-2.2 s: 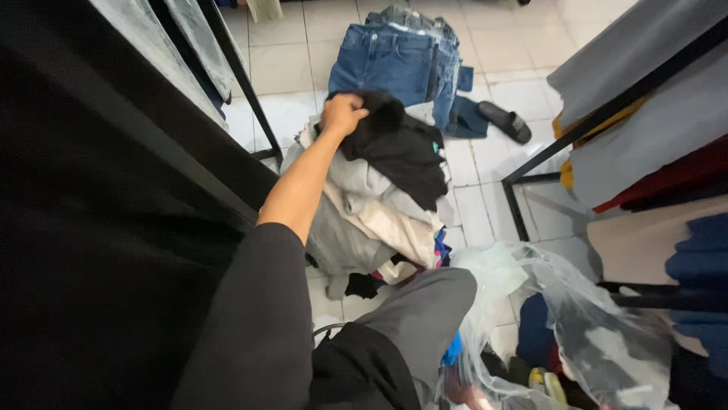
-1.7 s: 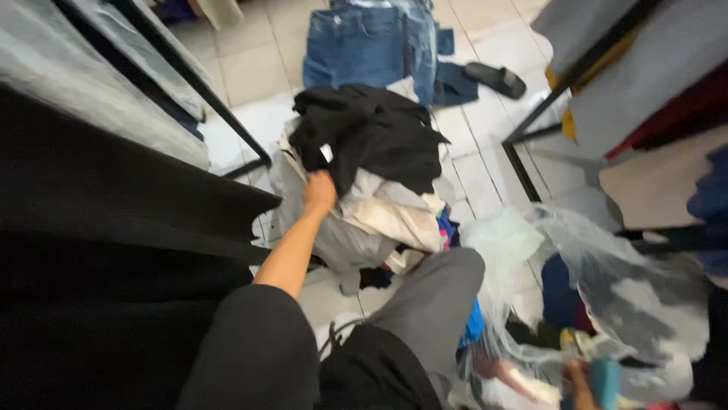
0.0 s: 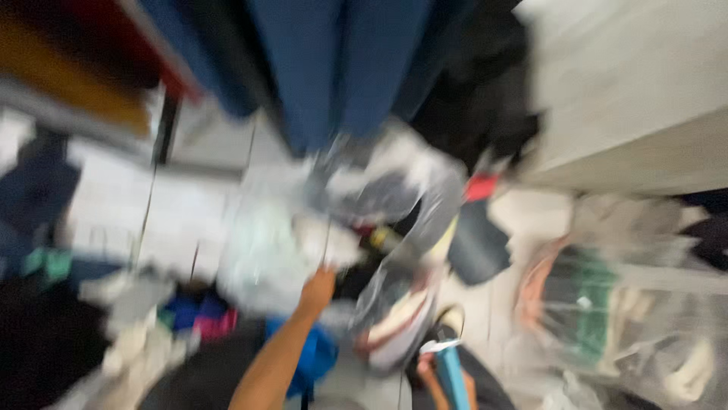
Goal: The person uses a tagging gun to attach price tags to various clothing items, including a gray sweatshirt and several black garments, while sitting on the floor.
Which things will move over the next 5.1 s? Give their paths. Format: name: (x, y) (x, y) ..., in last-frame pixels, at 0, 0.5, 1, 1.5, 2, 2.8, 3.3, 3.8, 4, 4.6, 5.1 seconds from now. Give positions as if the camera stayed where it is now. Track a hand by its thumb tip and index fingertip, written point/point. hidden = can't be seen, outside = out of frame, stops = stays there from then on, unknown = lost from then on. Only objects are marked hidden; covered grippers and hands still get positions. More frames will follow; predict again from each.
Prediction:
blue tagging gun: (450, 371) (455, 373) (459, 376) outside outside outside outside outside outside outside outside
black zip jacket with swirl print: (355, 277) (355, 277) (369, 277) (338, 341) outside outside outside outside outside outside outside
left hand: (330, 276)/(336, 259) (340, 291)/(327, 269) (348, 289)/(346, 289) (346, 360)/(353, 353) outside outside outside outside outside outside outside

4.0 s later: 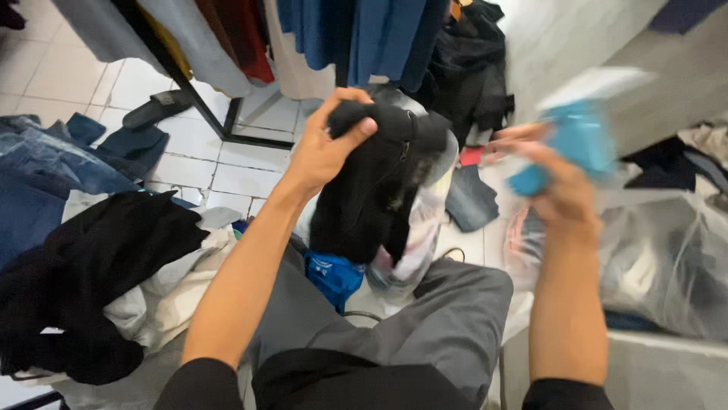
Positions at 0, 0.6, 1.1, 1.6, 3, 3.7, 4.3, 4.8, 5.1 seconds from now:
blue tagging gun: (576, 141) (485, 150) (559, 104) (580, 98) (542, 129) (536, 171) (489, 168) (450, 199) (448, 210)
black zip jacket with swirl print: (370, 177) (372, 164) (422, 153) (419, 140) (424, 166) (449, 203) (424, 190) (397, 217) (390, 227)
small stack of price tags: hidden hidden hidden hidden hidden hidden hidden (387, 196) (373, 202)
left hand: (375, 124)/(367, 109) (327, 113)/(318, 100) (365, 145)/(374, 97) (331, 114)/(330, 88) (354, 177)/(366, 154) (440, 216)/(441, 199) (438, 220)/(431, 222) (431, 209)/(422, 195) (419, 218)/(412, 199)
right hand: (516, 149)/(509, 139) (436, 164)/(458, 142) (519, 108)/(547, 109) (521, 104)/(555, 109) (492, 123)/(517, 124) (484, 158)/(511, 156) (443, 154)/(468, 157) (407, 188)/(417, 189) (404, 203)/(413, 186)

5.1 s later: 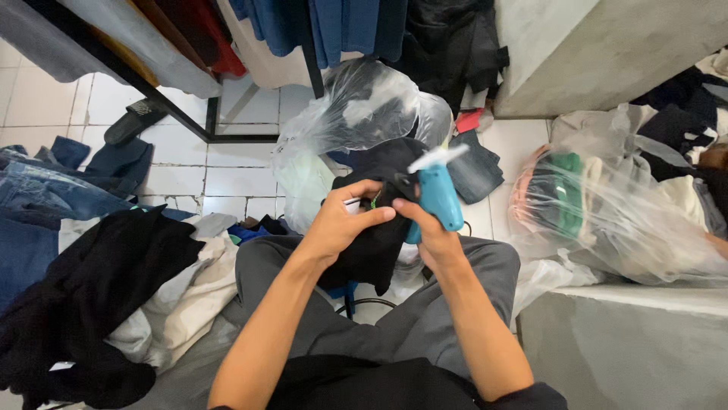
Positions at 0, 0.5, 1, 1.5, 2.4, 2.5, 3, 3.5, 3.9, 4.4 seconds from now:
blue tagging gun: (438, 196) (444, 209) (387, 219) (396, 208) (434, 223) (428, 221) (441, 224) (424, 229) (419, 229) (431, 228)
black zip jacket with swirl print: (378, 222) (391, 214) (371, 263) (374, 272) (372, 247) (367, 244) (381, 238) (370, 246) (363, 247) (374, 247)
white price tag: hidden hidden hidden hidden (391, 204) (387, 204) (376, 193) (383, 201) (386, 205) hidden
left hand: (403, 213)/(395, 192) (388, 214)/(390, 192) (394, 246)/(400, 210) (401, 257)/(397, 205) (386, 209)/(388, 205) (384, 203)/(385, 203) (370, 198)/(374, 202) (375, 204)/(380, 210) (384, 211)/(387, 211) (375, 206)/(373, 198)
right hand: (389, 195)/(398, 174) (395, 196)/(407, 186) (360, 230)/(362, 198) (366, 217)/(369, 203) (401, 205)/(408, 202) (392, 209)/(398, 205) (448, 196)/(424, 226) (418, 210)/(399, 235) (413, 208)/(392, 233) (439, 207)/(406, 209)

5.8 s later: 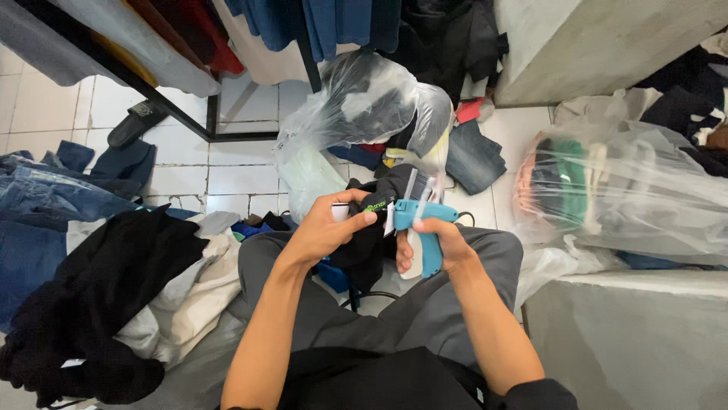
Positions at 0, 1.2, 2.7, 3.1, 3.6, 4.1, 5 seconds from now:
blue tagging gun: (423, 231) (418, 235) (422, 212) (420, 208) (417, 202) (465, 208) (478, 166)
black zip jacket with swirl print: (370, 239) (371, 231) (375, 235) (373, 232) (370, 231) (371, 199) (400, 208)
white price tag: (389, 220) (387, 224) (391, 198) (391, 193) (391, 187) (381, 193) (360, 205)
small stack of price tags: (340, 211) (337, 207) (354, 199) (355, 188) (354, 184) (314, 173) hidden
left hand: (375, 217)/(376, 205) (369, 202)/(372, 201) (384, 196)/(390, 177) (388, 192)/(395, 172) (386, 187)/(393, 168) (344, 166)/(349, 146) (351, 199)/(344, 187)
right hand: (418, 223)/(410, 253) (417, 228)/(397, 241) (413, 203)/(400, 222) (412, 197)/(406, 217) (412, 186)/(405, 210) (448, 195)/(444, 202) (422, 183)/(427, 164)

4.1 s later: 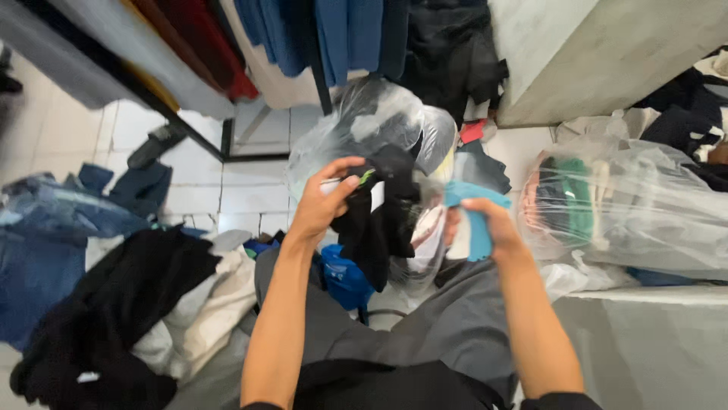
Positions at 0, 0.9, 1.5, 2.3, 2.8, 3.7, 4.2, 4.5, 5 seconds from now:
blue tagging gun: (472, 216) (484, 174) (508, 136) (392, 145) (476, 241) (461, 231) (481, 244) (478, 226) (466, 221)
black zip jacket with swirl print: (381, 211) (411, 210) (392, 201) (366, 189) (97, 315) (115, 303) stops
black zip jacket with red logo: hidden hidden hidden hidden hidden (414, 180) (414, 180) (421, 178) (391, 192)
white price tag: (392, 203) (373, 213) (400, 144) hidden hidden hidden hidden hidden hidden
left hand: (358, 178)/(362, 159) (362, 212)/(354, 200) (351, 173)/(329, 188) (326, 175)/(322, 159) (40, 365)/(41, 386) (398, 202)/(395, 201) (416, 168)/(412, 182) (420, 173)/(422, 178) (411, 200)/(409, 190)
right hand: (456, 204)/(452, 211) (432, 190)/(435, 173) (460, 156)/(479, 138) (365, 174)/(372, 165) (453, 241)/(459, 243) (444, 228)/(446, 230) (462, 237)/(464, 243) (462, 221)/(463, 224) (454, 208)/(448, 220)

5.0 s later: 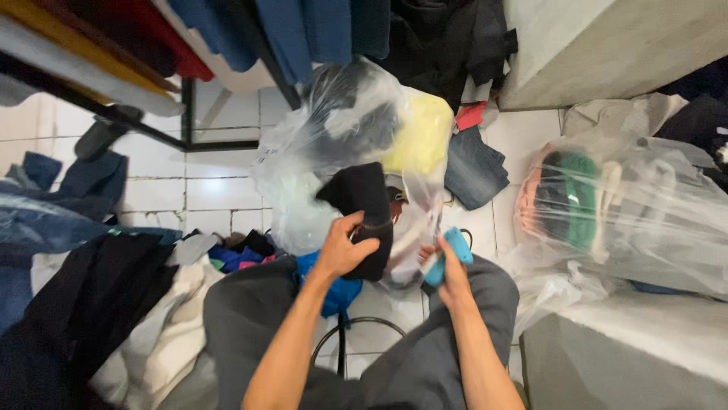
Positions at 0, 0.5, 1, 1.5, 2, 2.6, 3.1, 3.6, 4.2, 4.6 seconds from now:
blue tagging gun: (450, 252) (424, 301) (364, 385) (438, 278) (472, 293) (519, 321) (533, 245) (479, 208) (575, 195) (619, 185)
black zip jacket with red logo: (364, 216) (367, 271) (337, 255) (363, 256) (328, 190) (373, 275) (352, 199) (299, 232) (305, 212) (320, 205)
left hand: (383, 243)/(381, 231) (382, 370)/(368, 355) (314, 265)/(351, 270) (308, 249)/(322, 258) (308, 241)/(275, 209) (259, 238)/(311, 234) (269, 190)/(270, 186) (176, 256)/(181, 241) (144, 231)/(145, 230) (143, 206)/(146, 214)
right hand: (437, 236)/(430, 249) (354, 305)/(354, 271) (335, 386)/(351, 358) (381, 277)/(417, 276) (380, 277)/(426, 287) (430, 261)/(474, 299) (481, 198)/(503, 213) (417, 224)/(438, 196) (499, 185)/(530, 207) (515, 172)/(555, 189)

